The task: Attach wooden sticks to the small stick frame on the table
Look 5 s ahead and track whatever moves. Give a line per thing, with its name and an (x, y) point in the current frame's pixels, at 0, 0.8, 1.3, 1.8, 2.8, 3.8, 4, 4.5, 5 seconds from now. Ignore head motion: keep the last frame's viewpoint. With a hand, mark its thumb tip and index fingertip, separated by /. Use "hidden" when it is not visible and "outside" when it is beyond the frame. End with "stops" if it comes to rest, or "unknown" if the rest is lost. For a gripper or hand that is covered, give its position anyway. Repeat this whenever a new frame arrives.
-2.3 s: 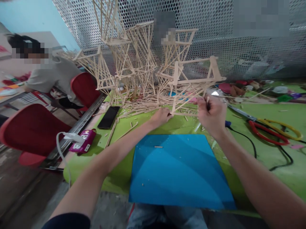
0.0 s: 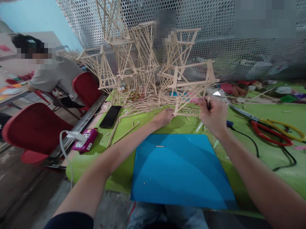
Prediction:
left hand: (175, 115)/(175, 116) (173, 114)/(173, 115) (175, 115)/(174, 116) (174, 115)/(174, 117) (173, 115)/(173, 117) (179, 121)/(178, 122) (180, 121)/(179, 122) (176, 118)/(177, 120) (179, 125)/(180, 126)

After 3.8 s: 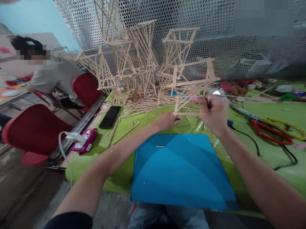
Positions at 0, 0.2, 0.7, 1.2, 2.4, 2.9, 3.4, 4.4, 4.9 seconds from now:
small wooden stick frame: (193, 87) (192, 87) (193, 87) (192, 87) (192, 87) (192, 87) (186, 92) (167, 112) (166, 112)
thin wooden stick: hidden hidden hidden hidden hidden hidden hidden (144, 105) (171, 108)
left hand: (179, 121)/(178, 122) (180, 121)/(179, 121) (176, 118)/(176, 120) (179, 125)/(180, 126) (177, 124)/(177, 127) (178, 124)/(178, 124) (157, 102)/(161, 100) (142, 105)/(141, 106) (152, 113)/(151, 119)
right hand: (200, 98)/(200, 108) (199, 98)/(199, 107) (199, 97)/(199, 107) (199, 98)/(200, 108) (198, 97)/(198, 106) (199, 97)/(197, 105) (194, 101)/(195, 109) (177, 116)/(176, 114) (191, 103)/(186, 102)

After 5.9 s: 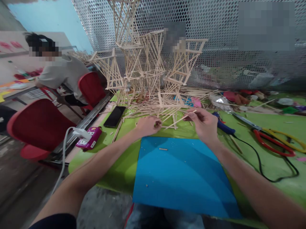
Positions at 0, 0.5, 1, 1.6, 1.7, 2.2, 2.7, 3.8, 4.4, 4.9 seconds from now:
thin wooden stick: (181, 120) (182, 128) (177, 137) (175, 145) (175, 145) (178, 142) (181, 142) (181, 132) (182, 118) (179, 118)
left hand: (161, 125)/(161, 126) (167, 124)/(165, 123) (173, 132)/(178, 121) (218, 99)/(226, 99) (214, 99)/(223, 100) (211, 102)/(218, 105) (185, 90)/(206, 90) (166, 119)/(162, 121) (162, 123)/(161, 122) (161, 124)/(161, 124)
right hand: (188, 112)/(187, 112) (191, 114)/(189, 116) (183, 122)/(183, 125) (187, 127)/(189, 134) (188, 128)/(189, 133) (186, 128)/(184, 129) (185, 122)/(187, 127) (190, 117)/(188, 121) (190, 111)/(195, 108) (189, 111)/(189, 110)

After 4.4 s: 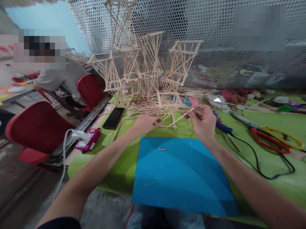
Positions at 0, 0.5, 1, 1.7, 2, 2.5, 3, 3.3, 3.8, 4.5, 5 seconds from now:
small wooden stick frame: (169, 109) (171, 114) (174, 116) stops
thin wooden stick: (180, 118) (177, 118) stops
left hand: (160, 123)/(160, 123) (159, 125)/(160, 125) (165, 132)/(163, 131) stops
right hand: (187, 111)/(192, 108) (187, 111)/(186, 111) (181, 115)/(190, 109) (182, 114)/(192, 109) (183, 113)/(190, 105) (183, 114)/(191, 101) (182, 114)/(190, 102) (183, 115)/(190, 103) (186, 112)/(192, 102) (185, 112)/(193, 100) (185, 111)/(191, 101)

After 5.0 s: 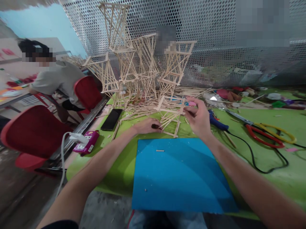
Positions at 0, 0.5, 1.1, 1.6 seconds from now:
right hand: (181, 111)/(187, 101) (179, 113)/(186, 101) (180, 113)/(186, 101) (176, 120)/(181, 119)

